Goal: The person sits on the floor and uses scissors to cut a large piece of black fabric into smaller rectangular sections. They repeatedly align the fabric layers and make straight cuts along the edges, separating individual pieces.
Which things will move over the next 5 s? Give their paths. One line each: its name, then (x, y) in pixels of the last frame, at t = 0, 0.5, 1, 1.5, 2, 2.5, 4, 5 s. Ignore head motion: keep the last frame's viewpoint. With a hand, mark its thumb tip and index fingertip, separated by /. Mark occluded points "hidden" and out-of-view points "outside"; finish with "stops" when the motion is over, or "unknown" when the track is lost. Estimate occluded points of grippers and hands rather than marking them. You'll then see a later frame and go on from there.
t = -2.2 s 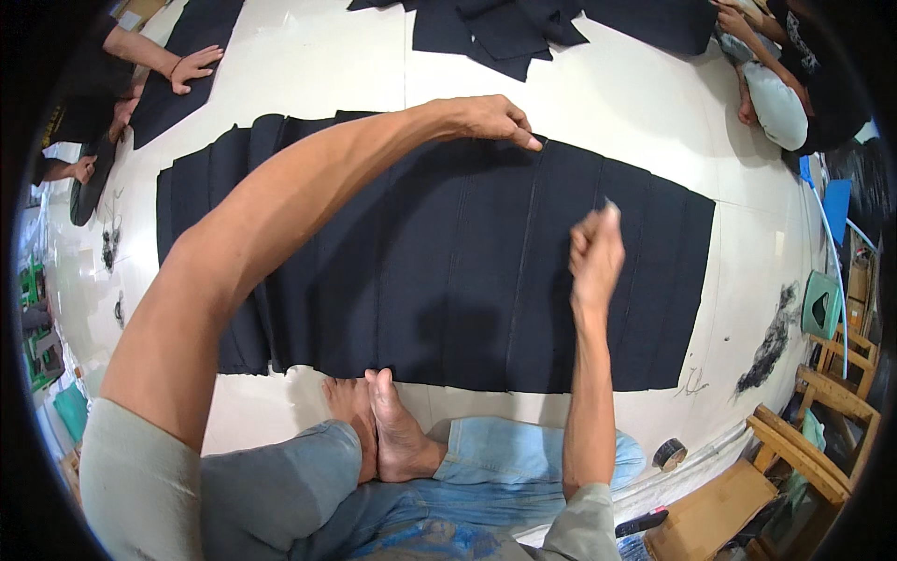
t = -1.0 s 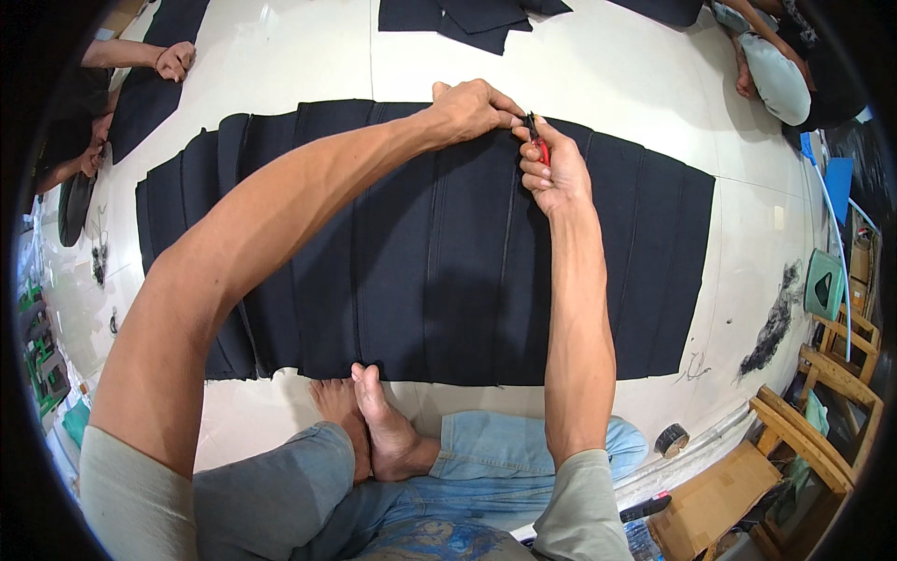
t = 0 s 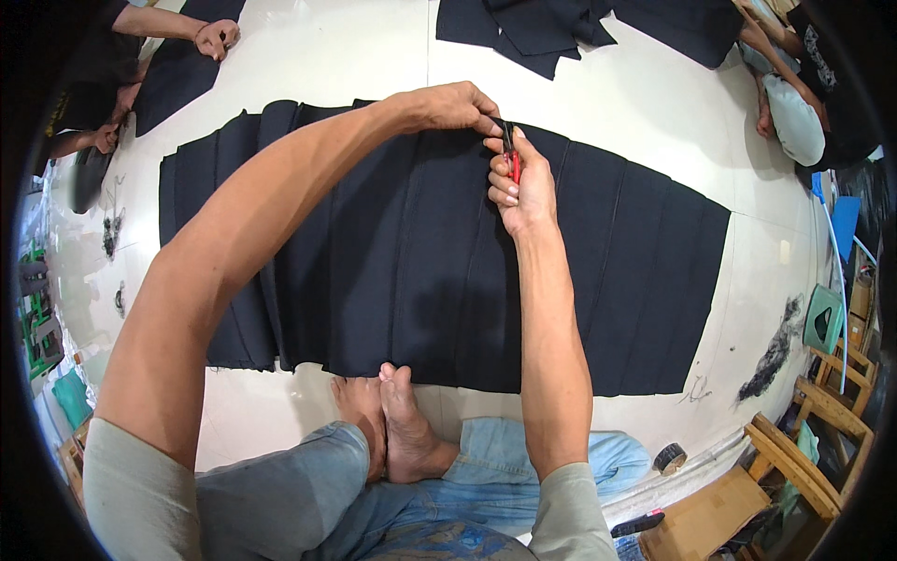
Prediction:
large black fabric sheet: (462, 255) (463, 255) (464, 253) (421, 249) (405, 247) (408, 249) (428, 243) (438, 242)
red-handled thread snips: (512, 154) (512, 154) (520, 155) (453, 145) (443, 140) (444, 137) (664, 253) (522, 133)
left hand: (498, 135)/(497, 136) (497, 133)/(503, 131) (498, 144)/(499, 133) (438, 127)/(440, 120) (429, 124)/(428, 122) (429, 129)/(434, 124) (437, 117)/(433, 112) (483, 113)/(473, 105)
right hand: (521, 132)/(487, 144) (521, 129)/(490, 142) (529, 126)/(510, 142) (461, 116)/(431, 135) (448, 116)/(418, 135) (447, 111)/(422, 129) (655, 244)/(677, 234) (514, 99)/(494, 121)

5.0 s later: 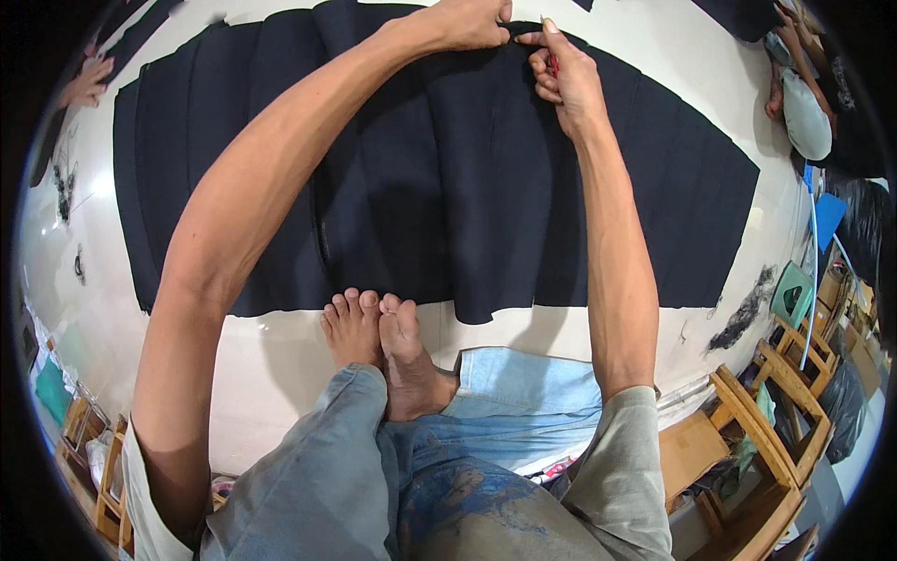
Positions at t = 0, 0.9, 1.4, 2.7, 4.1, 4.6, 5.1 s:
large black fabric sheet: (442, 161) (437, 161) (438, 161) (407, 157) (405, 166) (458, 165) (391, 158)
red-handled thread snips: (552, 59) (526, 58) (526, 57) (484, 48) (540, 229) (560, 198) (580, 208)
left hand: (507, 31)/(494, 22) (501, 31)/(497, 28) (499, 32)/(500, 25) (460, 26)/(462, 20) (447, 78)/(459, 36) (432, 182)/(442, 130) (373, 78)/(381, 31)
right hand: (551, 24)/(521, 42) (533, 35)/(502, 48) (531, 32)/(502, 45) (490, 21)/(454, 39) (519, 192)/(538, 181) (534, 195)/(564, 192) (559, 201)/(584, 184)

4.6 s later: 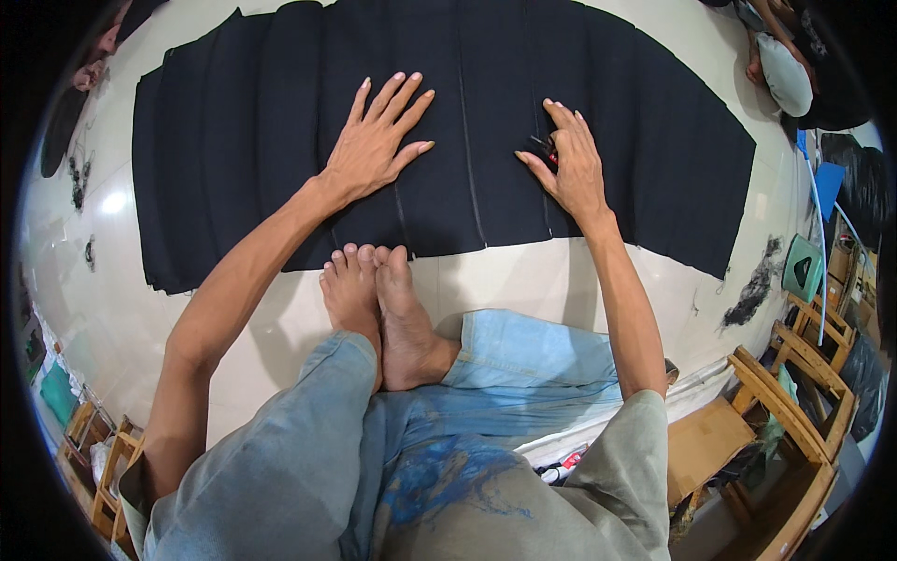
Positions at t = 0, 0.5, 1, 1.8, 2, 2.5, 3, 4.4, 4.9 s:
large black fabric sheet: (448, 123) (386, 120) (389, 122) (388, 119) (389, 123) (364, 116) (390, 113) stops
red-handled thread snips: (548, 151) (569, 160) (434, 15) (425, 12) (425, 11) (451, 99) (546, 112) (432, 7) (432, 5)
left hand: (426, 142)/(432, 94) (369, 53)/(375, 14) (419, 20)/(396, 9) outside/(403, 1) (402, 2)/(404, 2) (362, 12)/outside (323, 93)/(311, 53) outside (411, 3)/outside
right hand: (523, 151)/(552, 145) (548, 155)/(571, 137) outside/(411, 12) outside/(398, 12) outside/(404, 8) (425, 93)/(451, 99) (532, 105)/(549, 102) outside/(405, 5) outside/(415, 3)

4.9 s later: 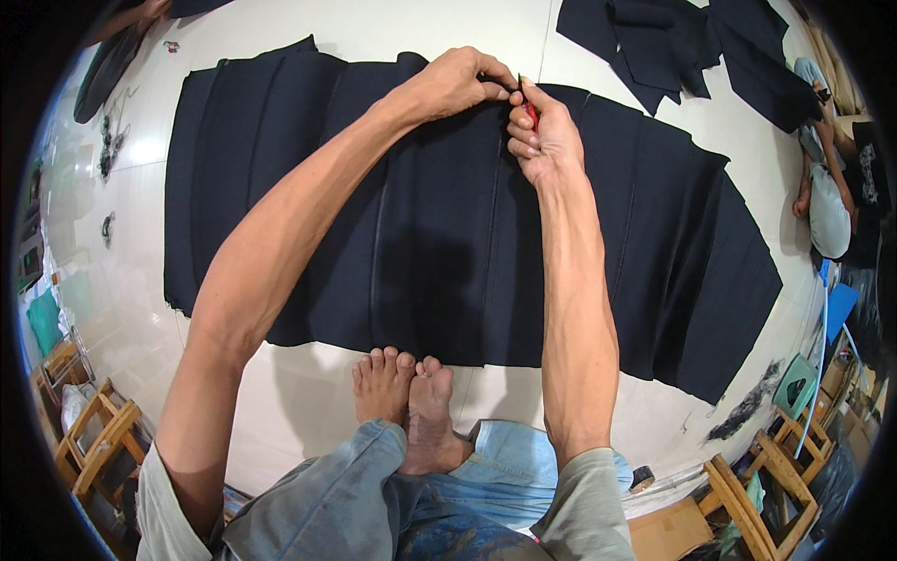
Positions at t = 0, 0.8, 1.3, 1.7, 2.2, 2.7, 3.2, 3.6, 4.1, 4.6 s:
large black fabric sheet: (457, 222) (452, 213) (441, 215) (441, 220) (453, 203) (454, 207) (456, 208) (455, 208) (442, 209) (408, 204)
red-handled thread snips: (530, 107) (603, 242) (536, 315) (546, 335) (547, 168) (535, 105) (535, 101) (534, 101) (550, 115) (467, 91)
left hand: (508, 94)/(512, 88) (407, 151)/(397, 102) (425, 170)/(418, 114) (424, 184)/(416, 128) (515, 92)/(502, 53) (517, 74)/(512, 72) (515, 73)/(514, 68) (508, 77)/(508, 73) (446, 74)/(435, 68) (440, 68)/(440, 61)
right hand: (530, 79)/(513, 99) (590, 231)/(614, 207) (489, 333)/(536, 304) (518, 347)/(547, 330) (557, 147)/(527, 174) (541, 77)/(509, 90) (539, 74)/(507, 89) (533, 72)/(512, 89) (556, 82)/(532, 100) (475, 62)/(440, 77)

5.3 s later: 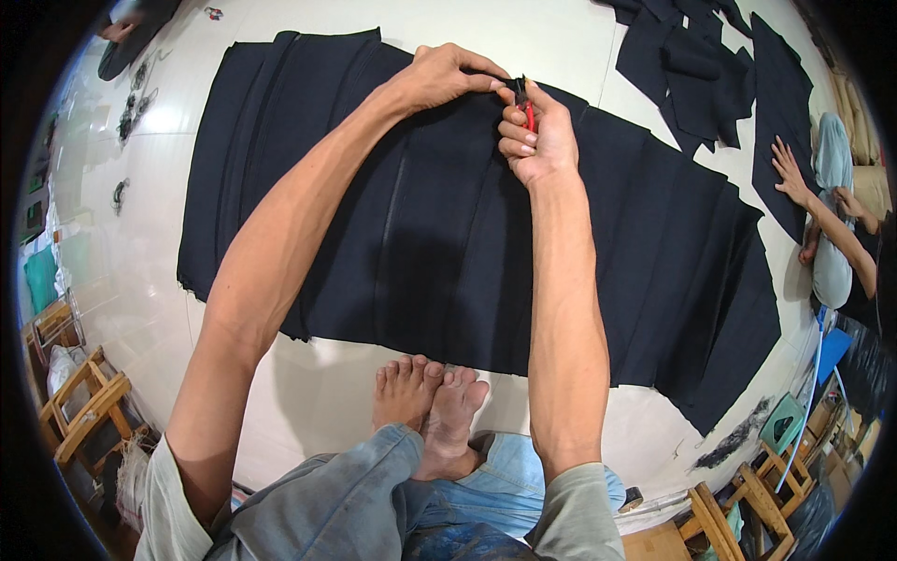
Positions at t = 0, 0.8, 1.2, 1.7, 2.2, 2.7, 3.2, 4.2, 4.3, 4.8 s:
large black fabric sheet: (454, 217) (443, 236) (474, 230) (475, 216) (472, 222) stops
red-handled thread snips: (526, 108) (546, 296) (569, 279) (509, 382) (483, 367) (482, 361) (482, 363) (478, 359) (479, 359) (480, 376)
left hand: (500, 89)/(502, 78) (418, 219)/(427, 175) (470, 330)/(484, 302) (467, 349)/(468, 338) (463, 349)/(467, 337) (459, 347)/(462, 335) stops
right hand: (533, 81)/(503, 92) (511, 287)/(550, 285) (553, 271)/(572, 272) (507, 372)/(480, 385) (491, 354)/(471, 370) (487, 343)/(471, 363) (486, 345)/(473, 365) (484, 342)/(473, 361) (485, 345)/(472, 363) (491, 354)/(463, 369)

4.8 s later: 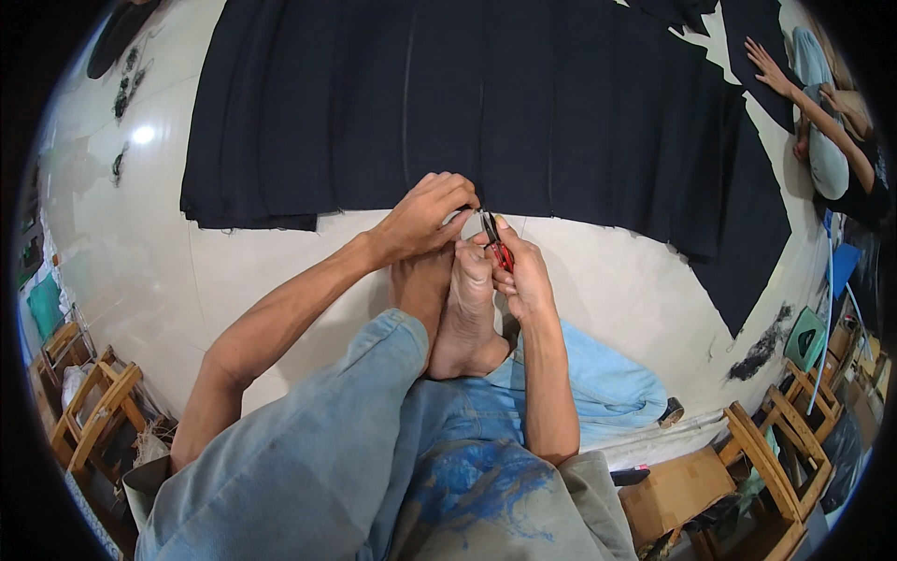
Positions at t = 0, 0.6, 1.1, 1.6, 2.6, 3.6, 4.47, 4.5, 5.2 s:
large black fabric sheet: (474, 87) (471, 88) (473, 91) (472, 90) (474, 91) (522, 95) (501, 116) stops
red-handled thread snips: (498, 245) (494, 240) (495, 246) (492, 240) (490, 242) (646, 223) (585, 243) (573, 232) (536, 146)
left hand: (467, 216)/(474, 206) (466, 219)/(476, 209) (468, 218)/(473, 208) (465, 219)/(470, 210) (465, 221)/(470, 213) (426, 146)/(425, 96) (503, 137)/(522, 94) (507, 135)/(525, 90) (495, 132)/(513, 94)
right hand: (506, 218)/(480, 241) (497, 214)/(480, 236) (501, 222)/(481, 245) (498, 212)/(477, 237) (493, 217)/(478, 242) (635, 203)/(650, 214) (611, 222)/(577, 225) (591, 204)/(552, 209) (547, 125)/(511, 135)

